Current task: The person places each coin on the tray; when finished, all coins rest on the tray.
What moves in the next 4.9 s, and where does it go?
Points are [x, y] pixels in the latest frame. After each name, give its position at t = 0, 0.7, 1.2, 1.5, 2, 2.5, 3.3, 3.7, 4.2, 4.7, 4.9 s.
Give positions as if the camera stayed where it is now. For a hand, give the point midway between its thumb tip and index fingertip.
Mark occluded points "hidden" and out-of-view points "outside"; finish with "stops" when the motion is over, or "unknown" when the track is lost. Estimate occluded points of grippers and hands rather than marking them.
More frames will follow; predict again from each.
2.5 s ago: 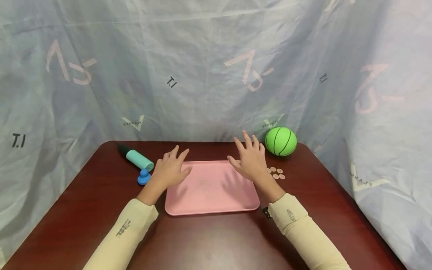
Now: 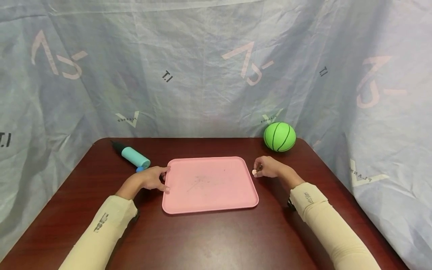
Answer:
small tan coin: [254, 172] [254, 172] [253, 169] [246, 165] [233, 160] [220, 163] [202, 167] [198, 166] [190, 168] stops
right hand: [257, 174] [257, 175] [255, 172] [248, 166] [236, 162] [221, 167] [204, 169] [199, 168] [192, 169] [191, 169] [195, 168]

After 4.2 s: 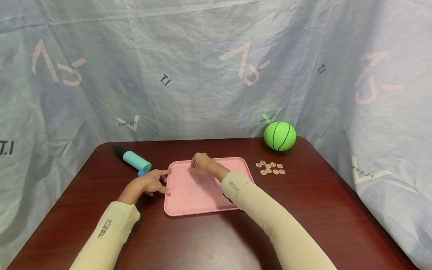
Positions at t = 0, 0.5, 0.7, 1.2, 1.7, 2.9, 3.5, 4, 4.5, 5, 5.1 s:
small tan coin: [263, 173] [263, 173] [263, 173] [263, 173] [263, 173] [262, 172] [261, 171] [261, 172] [260, 172] [251, 168] [248, 167]
right hand: [193, 170] [191, 171] [196, 170] [213, 162] [245, 161] [265, 173] [265, 173] [264, 174] [263, 174] [252, 170] [250, 169]

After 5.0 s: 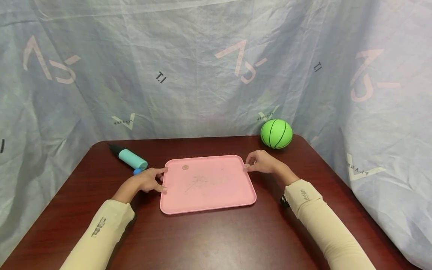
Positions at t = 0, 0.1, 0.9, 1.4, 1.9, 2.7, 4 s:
small tan coin: [247, 167] [244, 165] [219, 159] [204, 161] [198, 164] [193, 167] [192, 166]
right hand: [248, 168] [246, 168] [221, 162] [206, 162] [200, 166] [195, 167] [208, 165]

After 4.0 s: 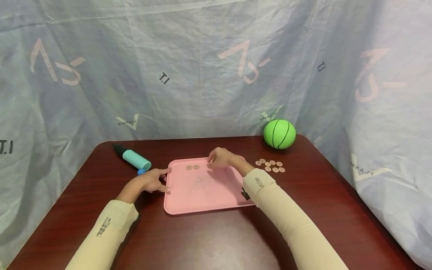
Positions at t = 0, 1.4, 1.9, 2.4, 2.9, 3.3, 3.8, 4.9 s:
right hand: [211, 165] [260, 162] [259, 163] [258, 164] [260, 166] [259, 167] [260, 167] [256, 167]

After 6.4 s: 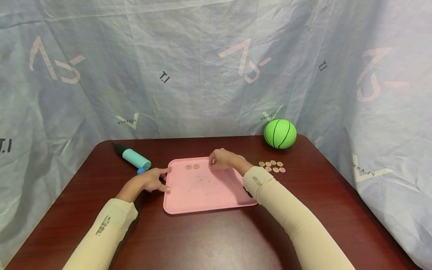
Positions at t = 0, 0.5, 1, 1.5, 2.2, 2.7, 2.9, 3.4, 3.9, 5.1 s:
small tan coin: [261, 164] [261, 164] [261, 164] [261, 164] [261, 164] [261, 164] [262, 164] [261, 164] [260, 162] [251, 161]
right hand: [213, 167] [207, 167] [205, 167] [212, 164] [244, 160] [262, 162] [263, 164] [263, 164] [262, 163] [253, 162]

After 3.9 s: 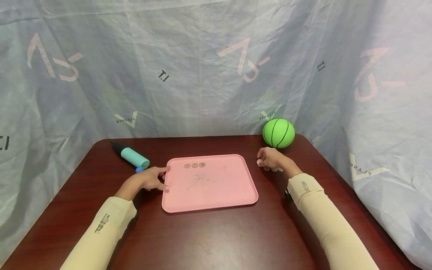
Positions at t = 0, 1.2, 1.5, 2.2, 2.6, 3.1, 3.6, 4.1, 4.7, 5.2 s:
small tan coin: [259, 161] [250, 160] [241, 157] [222, 160] [215, 163] [210, 164] stops
right hand: [261, 162] [252, 161] [242, 159] [224, 161] [217, 166] [212, 166] [212, 165] [221, 164] [250, 162] [268, 169]

